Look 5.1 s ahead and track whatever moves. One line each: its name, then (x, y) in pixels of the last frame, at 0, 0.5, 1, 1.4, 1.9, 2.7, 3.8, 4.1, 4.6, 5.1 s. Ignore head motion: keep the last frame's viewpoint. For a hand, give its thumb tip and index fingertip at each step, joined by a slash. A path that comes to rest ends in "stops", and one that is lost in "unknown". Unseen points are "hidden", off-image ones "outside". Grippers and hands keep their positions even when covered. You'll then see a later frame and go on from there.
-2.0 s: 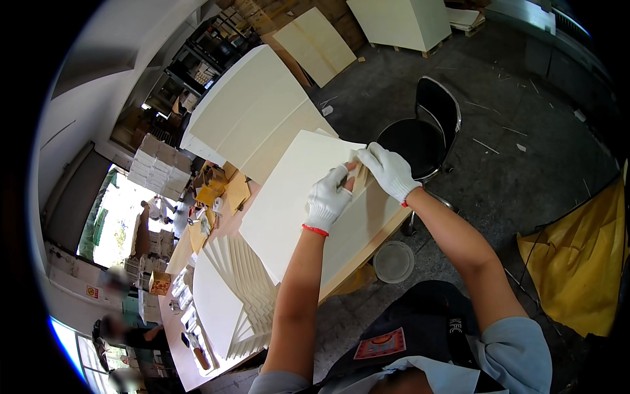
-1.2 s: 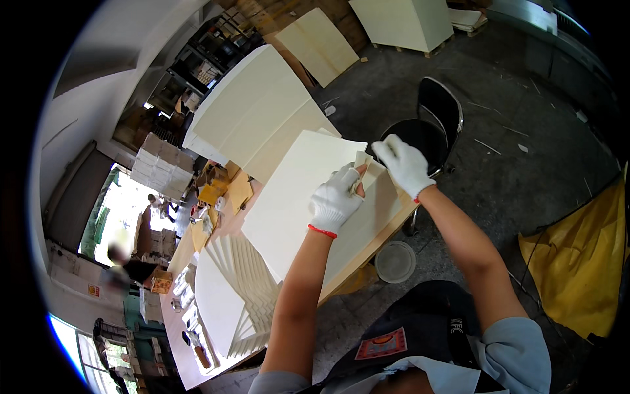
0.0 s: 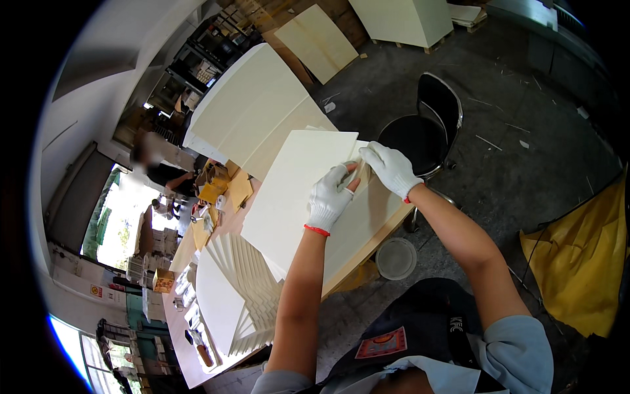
right hand: (364, 149)/(368, 154) (364, 150)/(368, 152) (364, 150)/(370, 153) (364, 150)/(370, 152) (364, 151)/(371, 155) (369, 169)/(383, 161) (363, 152)/(367, 151) (363, 153)/(368, 153) stops

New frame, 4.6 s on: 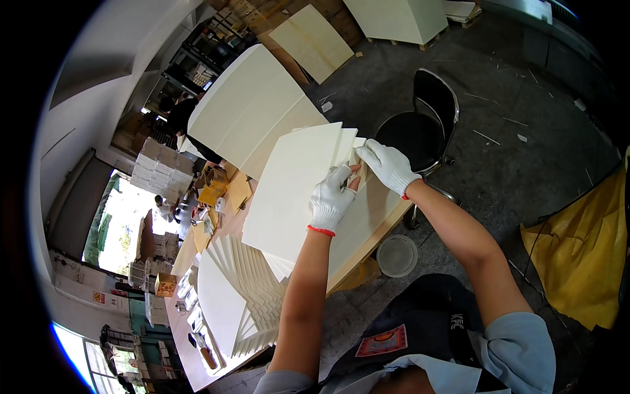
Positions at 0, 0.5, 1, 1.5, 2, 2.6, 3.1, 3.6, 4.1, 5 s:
fanned batch of cream paper sheets: (292, 187) (293, 187) (290, 200) (339, 232) (183, 290) (215, 299) stops
left hand: (354, 180)/(354, 167) (354, 181)/(357, 167) (350, 225)/(339, 209) (325, 280)/(338, 267) (226, 335)/(220, 327) (235, 323)/(235, 318) (288, 355)/(289, 348) (344, 180)/(343, 171) (348, 183)/(350, 170) (358, 184)/(353, 165)
right hand: (359, 150)/(366, 149) (361, 152)/(369, 153) (342, 166)/(339, 165) (421, 175)/(411, 172) (243, 294)/(238, 287) (240, 288)/(247, 288) (365, 267)/(366, 272) (369, 169)/(388, 160) (357, 148)/(366, 156) (361, 151)/(368, 148)

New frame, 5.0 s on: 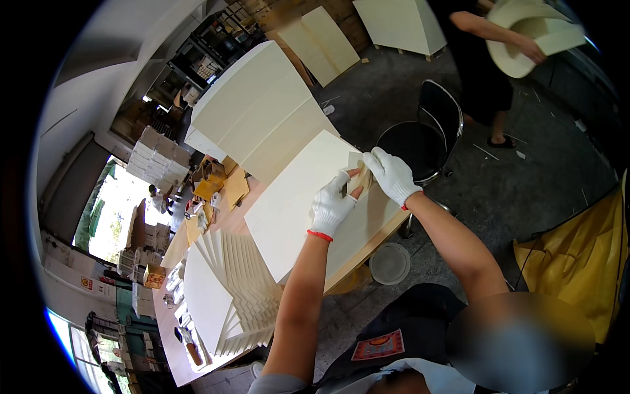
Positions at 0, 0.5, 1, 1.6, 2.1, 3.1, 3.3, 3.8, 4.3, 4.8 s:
right hand: (365, 156)/(372, 154) (367, 154)/(373, 160) (366, 156)/(374, 160) (378, 148)/(386, 157) (365, 171)/(377, 162) (368, 156)/(373, 158) stops

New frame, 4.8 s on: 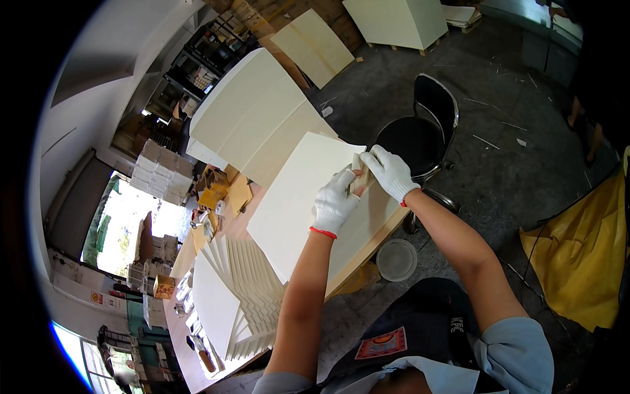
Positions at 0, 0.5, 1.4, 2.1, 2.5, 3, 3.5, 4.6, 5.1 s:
right hand: (362, 155)/(372, 160) (372, 173)/(384, 167) (363, 156)/(370, 161) (364, 157)/(372, 160) (364, 156)/(372, 160) (365, 156)/(374, 161) (376, 160)/(387, 163) (364, 156)/(369, 161) (365, 157)/(369, 160)

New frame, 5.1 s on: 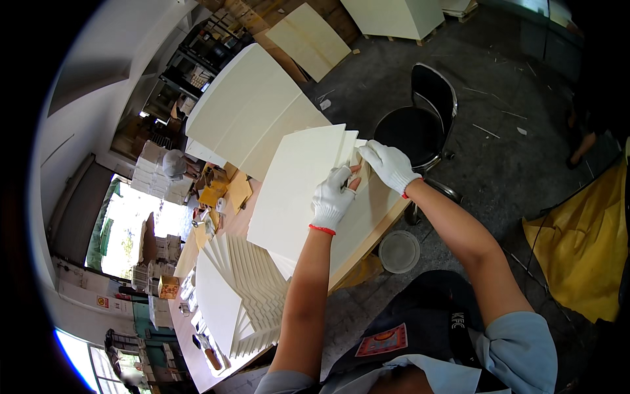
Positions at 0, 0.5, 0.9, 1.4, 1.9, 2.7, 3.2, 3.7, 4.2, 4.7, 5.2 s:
fanned batch of cream paper sheets: (297, 189) (297, 189) (297, 188) (298, 188) (293, 197) (307, 252) (198, 303) (213, 301) stops
red and black stool with chrome base: hidden hidden hidden hidden hidden hidden hidden hidden (499, 349) (494, 351) (485, 352)
left hand: (356, 180)/(356, 167) (356, 182)/(357, 169) (353, 179)/(356, 166) (358, 182)/(359, 168) (346, 196)/(334, 178) (319, 303)/(313, 294) (225, 327)/(223, 323) (227, 335)/(226, 329) (347, 321)/(356, 309) (377, 306)/(379, 303) (322, 346)/(326, 342)
right hand: (362, 149)/(367, 152) (362, 149)/(368, 150) (362, 150)/(369, 153) (363, 150)/(371, 155) (345, 171)/(342, 171) (384, 195)/(375, 190) (223, 301)/(239, 296) (235, 299)/(240, 297) (485, 276)/(488, 273) (465, 339)/(465, 338) (457, 335)/(467, 330)

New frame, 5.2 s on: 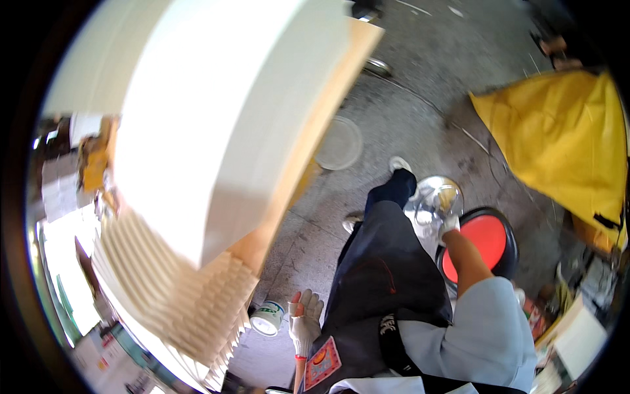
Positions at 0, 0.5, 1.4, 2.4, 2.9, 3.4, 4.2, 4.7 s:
red and black stool with chrome base: (477, 246) (460, 218) hidden hidden hidden hidden hidden hidden
left hand: (296, 305)/(295, 294) (325, 287)/(327, 276) (343, 215)/(334, 203) (235, 25)/(228, 27) (247, 16)/(244, 1) (257, 17)/(239, 3) (240, 4)/outside (262, 16)/outside
right hand: (433, 229)/(440, 220) (439, 183)/(440, 178) (412, 119)/(413, 114) outside outside outside outside outside

